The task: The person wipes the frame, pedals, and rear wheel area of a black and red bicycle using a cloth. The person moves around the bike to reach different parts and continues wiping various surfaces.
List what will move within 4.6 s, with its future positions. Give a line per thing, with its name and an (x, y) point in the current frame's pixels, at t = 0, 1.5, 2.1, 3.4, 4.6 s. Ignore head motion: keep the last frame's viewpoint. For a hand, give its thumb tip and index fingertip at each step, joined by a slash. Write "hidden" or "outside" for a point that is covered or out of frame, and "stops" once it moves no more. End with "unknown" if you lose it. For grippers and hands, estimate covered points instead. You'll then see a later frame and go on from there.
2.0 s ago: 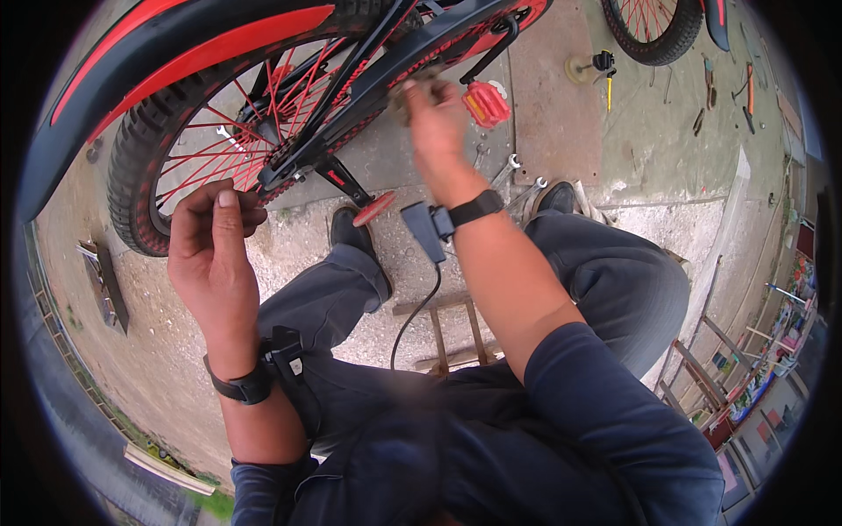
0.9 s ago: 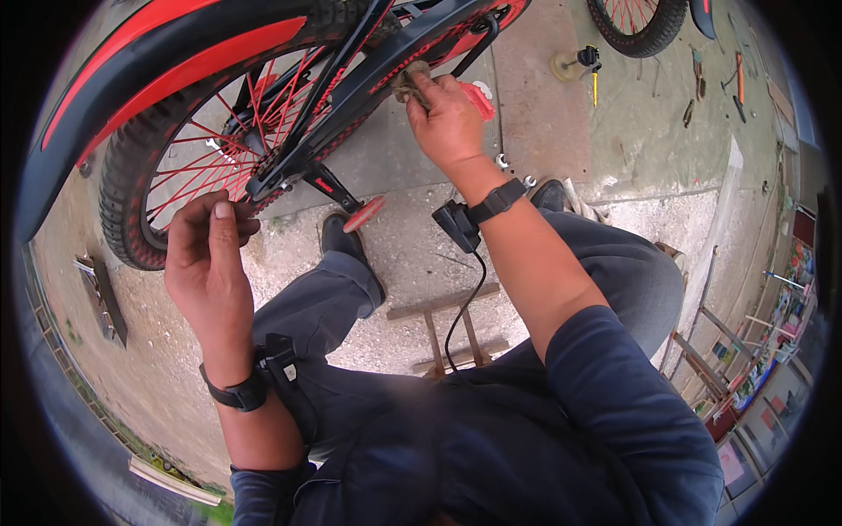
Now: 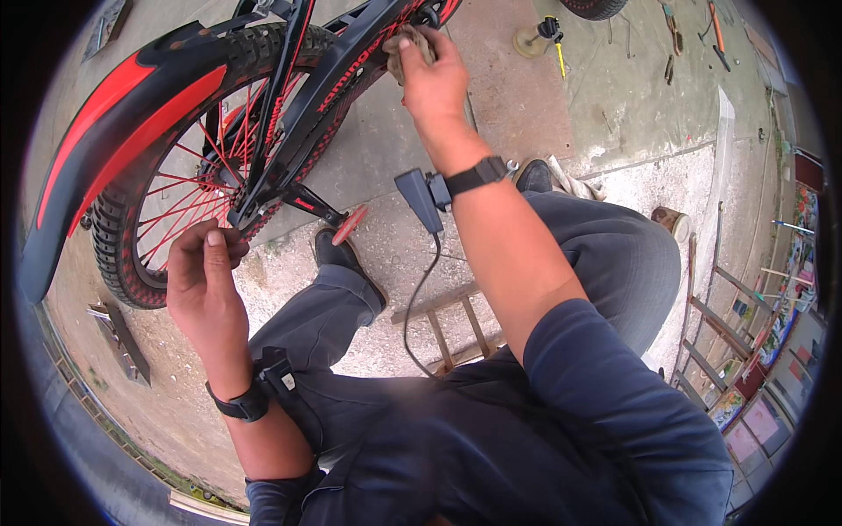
dirty brown cloth: (407, 53) (382, 53) outside (470, 23) (428, 74)
left hand: (210, 234)/(214, 222) (226, 232)/(226, 222) (229, 232)/(229, 221) (237, 226)/(236, 217) (244, 222)/(241, 213)
right hand: (396, 50)/(403, 43) (373, 41)/(385, 35) outside (475, 11)/(471, 7) (427, 65)/(438, 72)

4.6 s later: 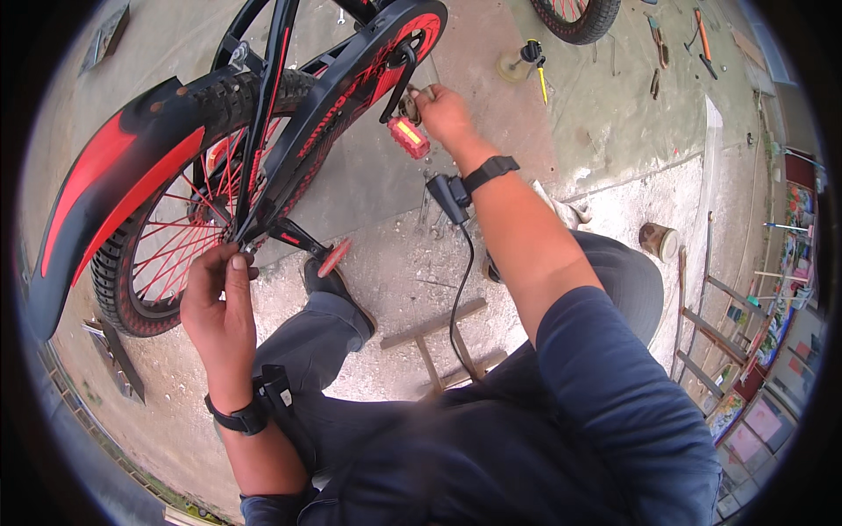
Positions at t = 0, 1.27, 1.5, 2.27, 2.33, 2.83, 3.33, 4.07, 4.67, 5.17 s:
dirty brown cloth: (413, 104) (451, 269) hidden hidden hidden hidden hidden hidden hidden hidden
left hand: (236, 258)/(233, 248) (333, 96)/(308, 61) (324, 88)/(299, 56) (335, 87)/(318, 57) (336, 87)/(319, 57) (338, 90)/(322, 60) (336, 88)/(320, 58) (334, 90)/(316, 56) (333, 89)/(313, 54) (321, 87)/(302, 50)
right hand: (413, 95)/(424, 101) (457, 280)/(460, 263) (463, 289)/(456, 274) (469, 292)/(446, 278) (468, 293)/(446, 279) (469, 291)/(469, 280) (470, 292)/(471, 280) unknown

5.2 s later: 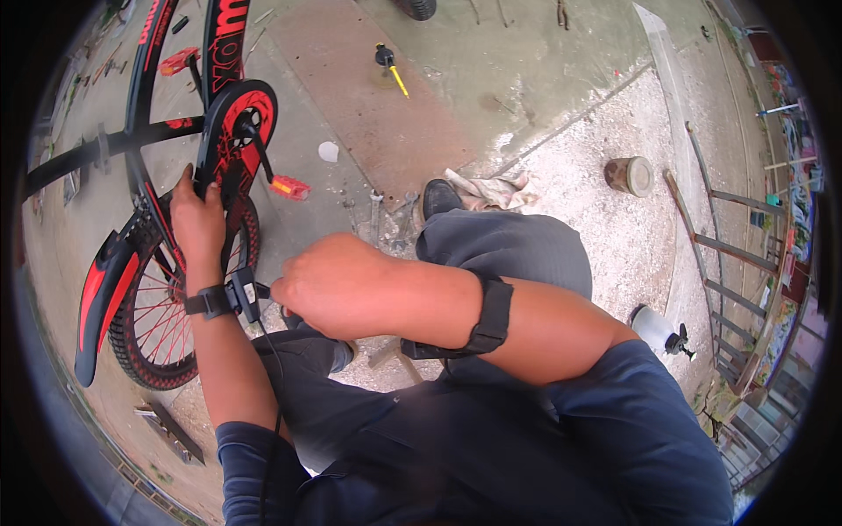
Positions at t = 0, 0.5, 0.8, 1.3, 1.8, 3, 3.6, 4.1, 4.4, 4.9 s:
dirty brown cloth: hidden hidden hidden (219, 182) (231, 140) (248, 153) (261, 132) (248, 145) (263, 166) (254, 167)
left hand: (209, 183)/(187, 164) (227, 222)/(252, 200) (195, 283)/(239, 236) (225, 318)/(258, 264) (263, 318)/(287, 277) (294, 316)/(309, 286) (300, 315)/(311, 286) unknown
right hand: (313, 304)/(306, 297) (244, 249)/(239, 229) (243, 283)/(234, 262) (218, 196)/(209, 179) (206, 153)/(219, 148) (214, 168)/(213, 165) (228, 147)/(223, 127) (226, 150)/(239, 98) (225, 109)/(228, 131) (245, 88)/(232, 122)

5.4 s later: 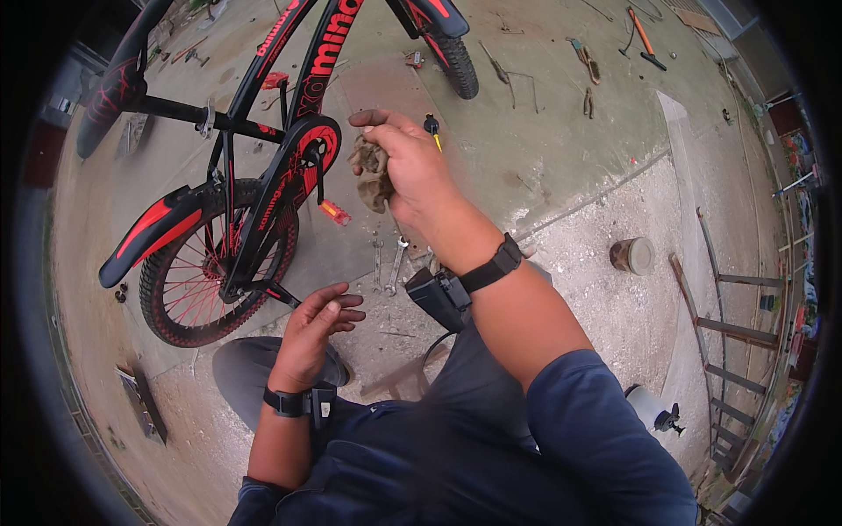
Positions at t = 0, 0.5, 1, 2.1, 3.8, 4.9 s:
dirty brown cloth: (371, 172) (362, 190) (374, 174) (309, 278) (310, 283) (312, 285)
left hand: (334, 302)/(346, 287) (334, 304)/(346, 287) (332, 304)/(342, 290) (284, 276)/(293, 274) (295, 276)/(303, 273) (297, 277)/(306, 274)
right hand: (366, 128)/(350, 121) (344, 128)/(326, 126) (367, 116)/(355, 119) (310, 286)/(309, 262) (320, 294)/(302, 270) (323, 293)/(304, 272)

